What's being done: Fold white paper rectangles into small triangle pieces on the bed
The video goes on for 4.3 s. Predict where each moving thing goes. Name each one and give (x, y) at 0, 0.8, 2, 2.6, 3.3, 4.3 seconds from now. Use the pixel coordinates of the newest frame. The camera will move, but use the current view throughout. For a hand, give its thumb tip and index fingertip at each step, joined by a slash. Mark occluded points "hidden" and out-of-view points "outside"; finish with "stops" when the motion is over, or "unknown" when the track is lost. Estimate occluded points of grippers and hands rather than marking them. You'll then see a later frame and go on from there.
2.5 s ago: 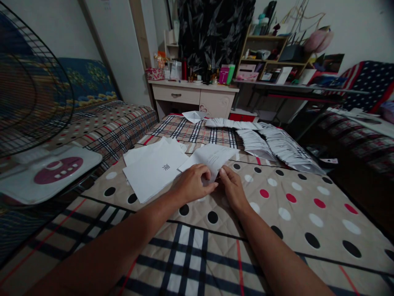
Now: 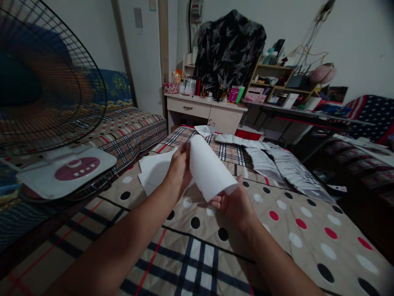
white paper sheet with faint print: (208, 169) (234, 180) (235, 193) (240, 188) (234, 186) (239, 180)
left hand: (197, 140)/(196, 146) (214, 180)/(216, 177) (223, 193)/(220, 192) (227, 178)/(225, 178) (228, 181)/(221, 177) unknown
right hand: (231, 174)/(214, 182) (242, 196)/(239, 181) (249, 203)/(256, 208) (254, 197)/(257, 203) (252, 198)/(252, 205) (250, 196)/(248, 192)

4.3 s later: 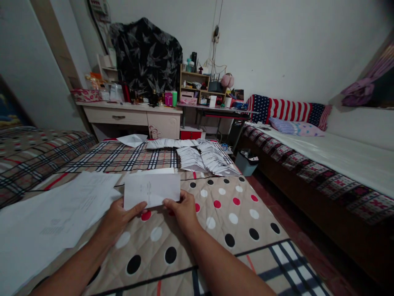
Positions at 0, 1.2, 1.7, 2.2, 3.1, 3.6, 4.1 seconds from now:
white paper sheet with faint print: (152, 188) (153, 188) (153, 188) (156, 192) (152, 208) stops
right hand: (164, 201)/(165, 197) (165, 202)/(167, 201) (173, 192)/(175, 191) (172, 195)/(173, 192) (178, 191)/(176, 199) (178, 191)/(177, 196) (180, 190)/(178, 196)

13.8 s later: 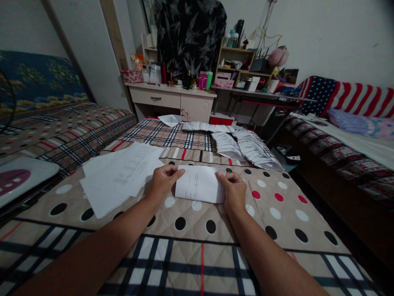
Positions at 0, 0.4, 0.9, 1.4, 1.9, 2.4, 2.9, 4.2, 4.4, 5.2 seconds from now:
white paper sheet with faint print: (200, 183) (200, 183) (201, 184) (200, 185) (195, 187) (193, 188) (199, 188) (201, 188) (200, 187) (196, 189)
left hand: (185, 171)/(181, 174) (185, 171)/(180, 174) (185, 172)/(181, 175) (185, 171)/(179, 176) (182, 172)/(175, 167) (181, 176)/(184, 176) (190, 182)/(189, 178) (196, 199)/(189, 179) (192, 189)/(189, 179) (186, 183)/(189, 178)
right hand: (219, 173)/(225, 180) (221, 171)/(222, 173) (222, 171)/(224, 173) (221, 171)/(223, 174) (217, 174)/(222, 179) (215, 181)/(216, 181) (216, 174)/(221, 173) (212, 197)/(219, 186) (223, 196)/(222, 190) (205, 195)/(209, 177)

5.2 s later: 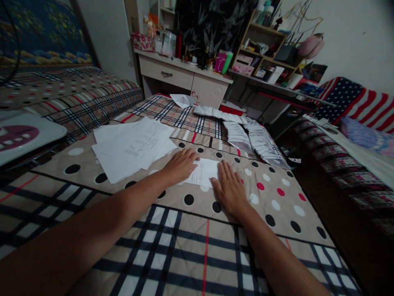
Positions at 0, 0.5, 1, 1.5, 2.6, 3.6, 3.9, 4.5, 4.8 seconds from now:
white paper sheet with faint print: (204, 172) (203, 171) (201, 170) (209, 166) (206, 161) (203, 163) (205, 158) stops
left hand: (195, 165)/(198, 161) (218, 179)/(218, 162) (197, 161)/(200, 149) (186, 153)/(195, 151) (195, 163)/(189, 168) (194, 165)/(192, 166) (196, 162)/(193, 164) stops
right hand: (212, 179)/(218, 163) (219, 179)/(222, 165) (203, 189)/(209, 171) (219, 175)/(209, 168) (215, 168)/(219, 176) (214, 167)/(216, 170) (217, 163)/(216, 165) (218, 162)/(216, 166) (219, 163)/(221, 166)

